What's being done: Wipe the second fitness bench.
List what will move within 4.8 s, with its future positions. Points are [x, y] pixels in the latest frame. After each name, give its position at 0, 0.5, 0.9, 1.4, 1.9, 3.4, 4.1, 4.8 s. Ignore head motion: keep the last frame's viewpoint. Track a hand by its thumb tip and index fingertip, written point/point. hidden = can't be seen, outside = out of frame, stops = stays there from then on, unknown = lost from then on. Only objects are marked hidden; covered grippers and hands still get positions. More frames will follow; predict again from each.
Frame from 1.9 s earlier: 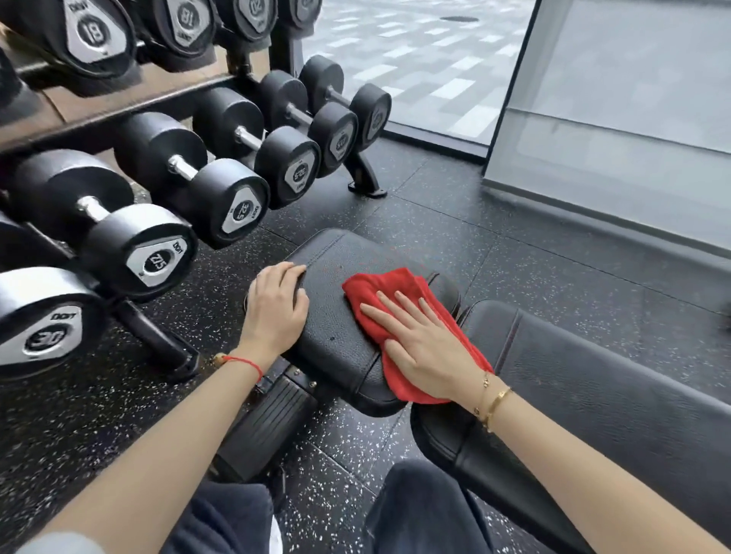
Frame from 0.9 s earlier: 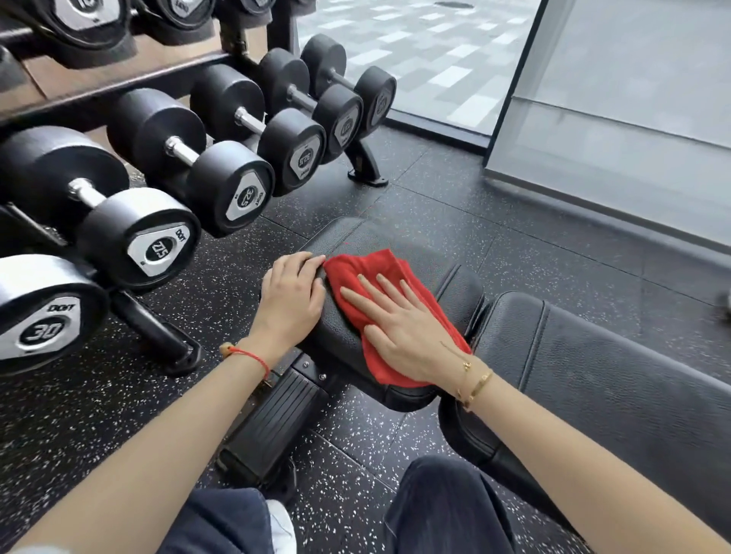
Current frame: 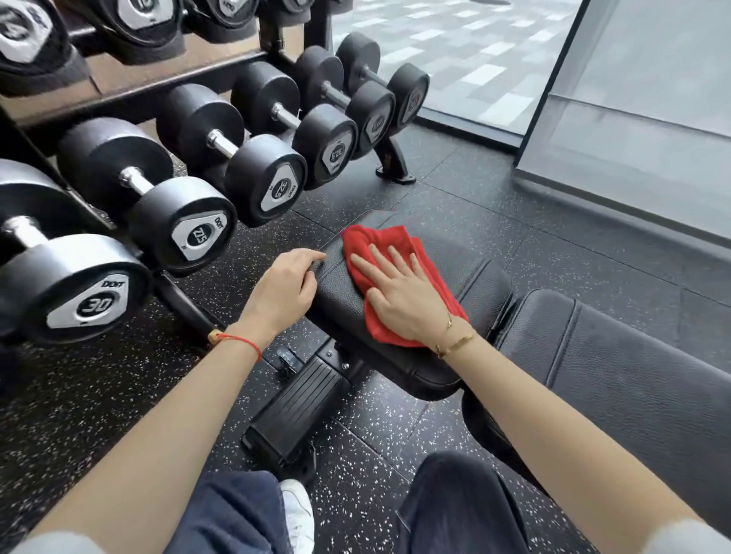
red towel: [399, 283] [442, 282] [481, 280] [454, 341] [462, 325] [441, 281] [556, 337] [597, 387]
left hand: [307, 274]/[321, 257] [346, 282]/[348, 263] [377, 282]/[375, 265] [348, 274]/[373, 263] [357, 270]/[369, 263] [378, 282]/[378, 263] [462, 314]/[461, 290] [464, 318]/[459, 291]
right hand: [370, 289]/[355, 254] [414, 282]/[407, 247] [453, 272]/[452, 241] [434, 358]/[401, 319] [437, 330]/[414, 292] [414, 284]/[405, 248] [522, 333]/[522, 293] [565, 382]/[568, 333]

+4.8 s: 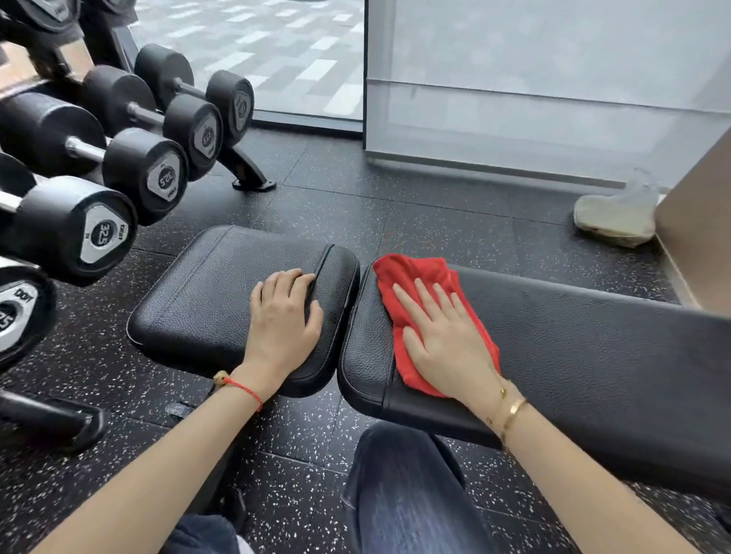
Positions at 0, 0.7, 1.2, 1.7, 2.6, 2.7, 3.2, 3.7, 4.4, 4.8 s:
red towel: [432, 322] [510, 321] [526, 334] [507, 335] [556, 350] [562, 336] [509, 345] [432, 301] [387, 320] [397, 288]
left hand: [313, 304]/[307, 280] [405, 323]/[406, 298] [429, 326]/[425, 301] [431, 328]/[426, 302] [430, 327]/[426, 299] [432, 328]/[427, 299] [429, 329]/[427, 299] [288, 305]/[290, 286] stops
right hand: [408, 327]/[401, 285] [483, 323]/[480, 283] [498, 337]/[491, 292] [474, 340]/[465, 295] [523, 359]/[511, 312] [528, 339]/[522, 295] [471, 350]/[461, 303] [404, 306]/[390, 271] [353, 329]/[341, 296] [370, 288]/[361, 260]

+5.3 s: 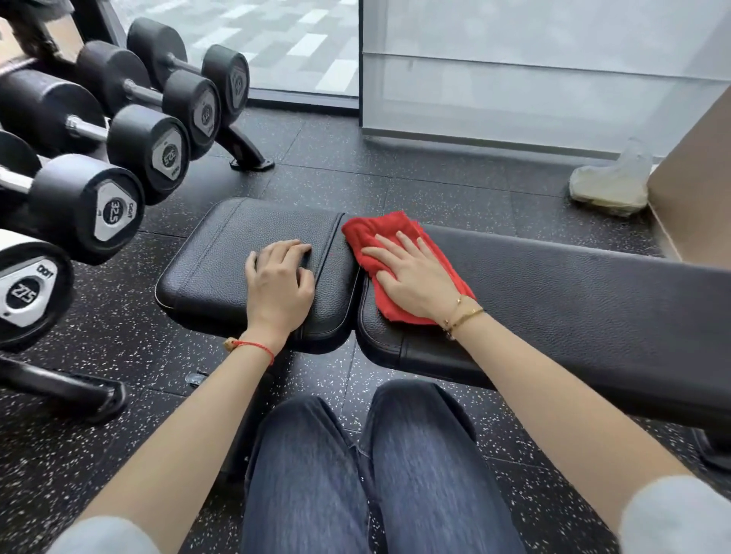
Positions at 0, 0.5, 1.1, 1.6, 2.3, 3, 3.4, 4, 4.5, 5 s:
red towel: [404, 266] [408, 280] [451, 270] [518, 298] [579, 285] [613, 297] [564, 314] [675, 354] [573, 283] [532, 301]
left hand: [301, 270]/[306, 249] [302, 269]/[307, 249] [304, 270]/[307, 250] [409, 293]/[411, 268] [441, 298]/[438, 275] [443, 302]/[436, 275] [439, 303]/[436, 278] [435, 303]/[434, 279] [441, 301]/[438, 277] [443, 299]/[439, 274]
right hand: [379, 270]/[364, 246] [385, 287]/[363, 262] [422, 271]/[417, 238] [489, 299]/[482, 262] [548, 279]/[549, 244] [580, 289]/[584, 255] [534, 311]/[530, 271] [647, 344]/[650, 305] [541, 279]/[540, 246] [541, 298]/[579, 265]

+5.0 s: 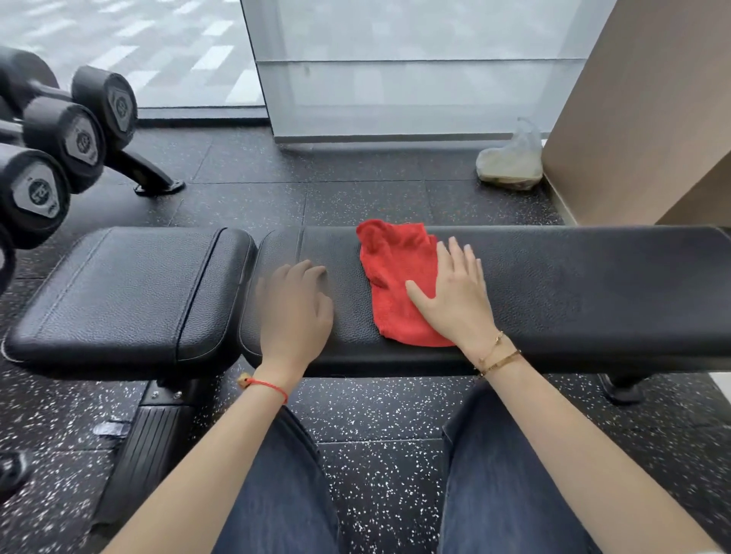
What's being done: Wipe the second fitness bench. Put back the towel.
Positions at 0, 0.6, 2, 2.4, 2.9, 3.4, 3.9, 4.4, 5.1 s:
red towel: [407, 283] [405, 285] outside hidden hidden hidden hidden hidden hidden
left hand: [319, 296]/[317, 272] [321, 296]/[318, 272] [162, 108]/[203, 43] unknown
right hand: [410, 279]/[443, 242] [408, 279]/[423, 271] outside unknown

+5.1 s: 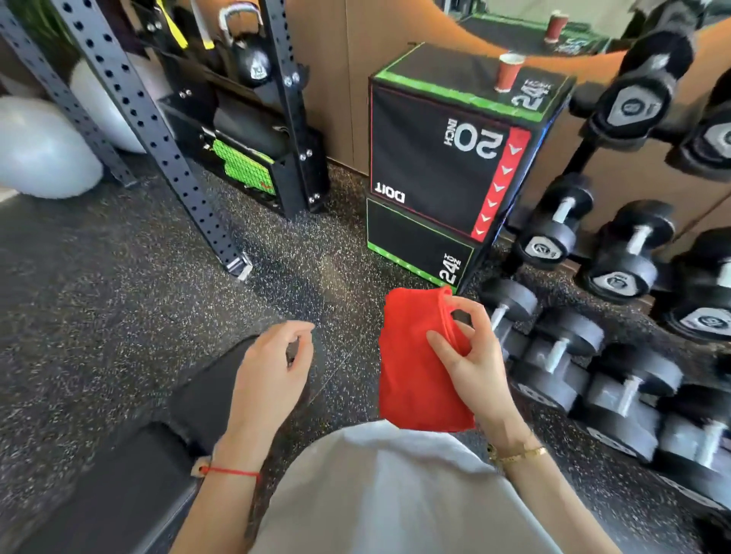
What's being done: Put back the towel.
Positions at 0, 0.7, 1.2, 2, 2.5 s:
red towel: [424, 360] [354, 165] [332, 111] [390, 48] [411, 57]
left hand: [305, 341]/[313, 329] [286, 150]/[291, 149] [287, 93]/[294, 96] [350, 44]/[355, 46] [376, 40]/[381, 42]
right hand: [430, 336]/[443, 307] [360, 152]/[369, 134] [341, 102]/[350, 87] [398, 38]/[408, 29] [418, 51]/[426, 43]

